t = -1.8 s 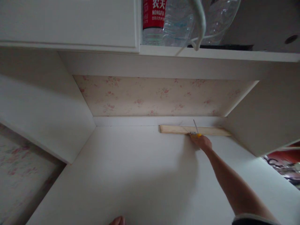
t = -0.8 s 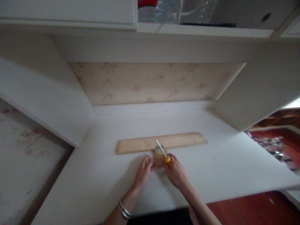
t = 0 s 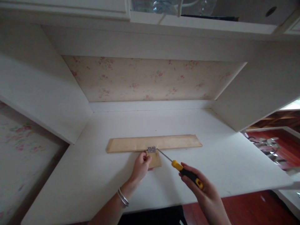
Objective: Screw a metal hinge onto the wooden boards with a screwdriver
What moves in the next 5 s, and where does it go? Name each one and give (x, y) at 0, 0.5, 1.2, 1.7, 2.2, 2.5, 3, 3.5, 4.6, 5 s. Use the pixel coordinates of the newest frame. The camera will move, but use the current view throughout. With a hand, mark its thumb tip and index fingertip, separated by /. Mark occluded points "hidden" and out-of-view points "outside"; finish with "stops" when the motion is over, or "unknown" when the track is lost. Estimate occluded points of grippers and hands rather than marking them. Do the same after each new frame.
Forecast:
yellow and black screwdriver: (178, 166) (171, 149) (165, 147) (164, 145) (155, 142) (153, 143) (154, 143) (153, 142) (153, 141) (153, 143)
right hand: (185, 178)/(184, 167) (178, 147)/(178, 144) (169, 141)/(171, 140) (167, 138)/(170, 138) (157, 137)/(157, 133) (155, 139)/(155, 135) (155, 136)/(156, 133) (156, 137)/(154, 134) (153, 138)/(152, 133) (153, 135)/(154, 134)

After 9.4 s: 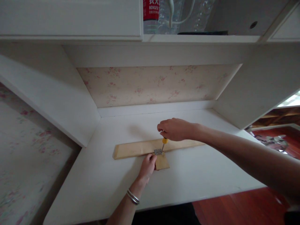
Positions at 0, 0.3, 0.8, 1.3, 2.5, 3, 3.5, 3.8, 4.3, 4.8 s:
right hand: (164, 134)/(161, 133) (161, 134)/(159, 130) (165, 137)/(159, 132) (163, 133)/(160, 129) (157, 130)/(162, 124) (163, 130)/(161, 125) (165, 134)/(161, 127) (165, 133)/(159, 126) (163, 129)/(163, 127) (165, 132)/(160, 127)

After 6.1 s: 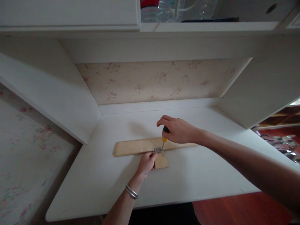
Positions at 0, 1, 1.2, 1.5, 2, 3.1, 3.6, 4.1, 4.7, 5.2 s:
yellow and black screwdriver: (165, 139) (166, 137) (165, 134) (164, 136) (166, 138) (168, 138) (168, 137) (197, 140) (207, 160) (196, 159)
left hand: (157, 154)/(157, 160) (157, 153)/(158, 159) (157, 153)/(157, 159) (157, 153)/(158, 159) (157, 153)/(157, 159) (157, 153)/(155, 160) (157, 153)/(156, 160) (157, 153)/(157, 155) (162, 150)/(161, 154) (165, 148)/(161, 151)
right hand: (164, 131)/(158, 126) (165, 131)/(164, 127) (163, 132)/(162, 127) (164, 132)/(159, 125) (164, 129)/(162, 126) (168, 130)/(166, 128) (173, 132)/(168, 129) (212, 138)/(211, 136) (222, 166)/(221, 165) (203, 167)/(203, 163)

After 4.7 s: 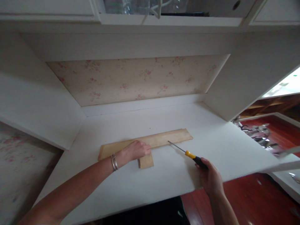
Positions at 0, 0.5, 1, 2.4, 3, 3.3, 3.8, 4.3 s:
yellow and black screwdriver: (190, 155) (180, 155) (169, 154) (170, 154) (170, 150) (166, 143) (155, 150) (151, 149)
small metal screw: hidden hidden (138, 147) (96, 130) stops
left hand: (147, 149)/(146, 153) (150, 147)/(147, 150) (140, 145)/(139, 150) (98, 131)/(95, 133) (102, 144)/(103, 143) (136, 160)/(137, 158) (142, 154)/(142, 159) (142, 154)/(143, 159)
right hand: (203, 159)/(202, 158) (186, 162)/(187, 158) (171, 162)/(172, 155) (169, 159)/(171, 154) (173, 157)/(174, 150) (176, 148)/(180, 142) (161, 148)/(166, 142) (155, 145)/(159, 140)

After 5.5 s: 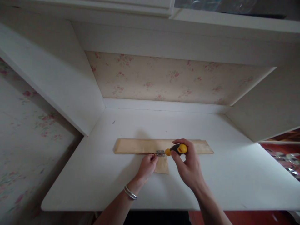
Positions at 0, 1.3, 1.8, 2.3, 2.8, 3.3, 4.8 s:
yellow and black screwdriver: (170, 151) (167, 149) (165, 148) (164, 146) stops
right hand: (174, 149)/(176, 142) (168, 141)/(166, 137) (167, 141)/(163, 136) (164, 138)/(165, 138) (164, 141)/(159, 136) (163, 137)/(163, 137) (163, 137)/(164, 135)

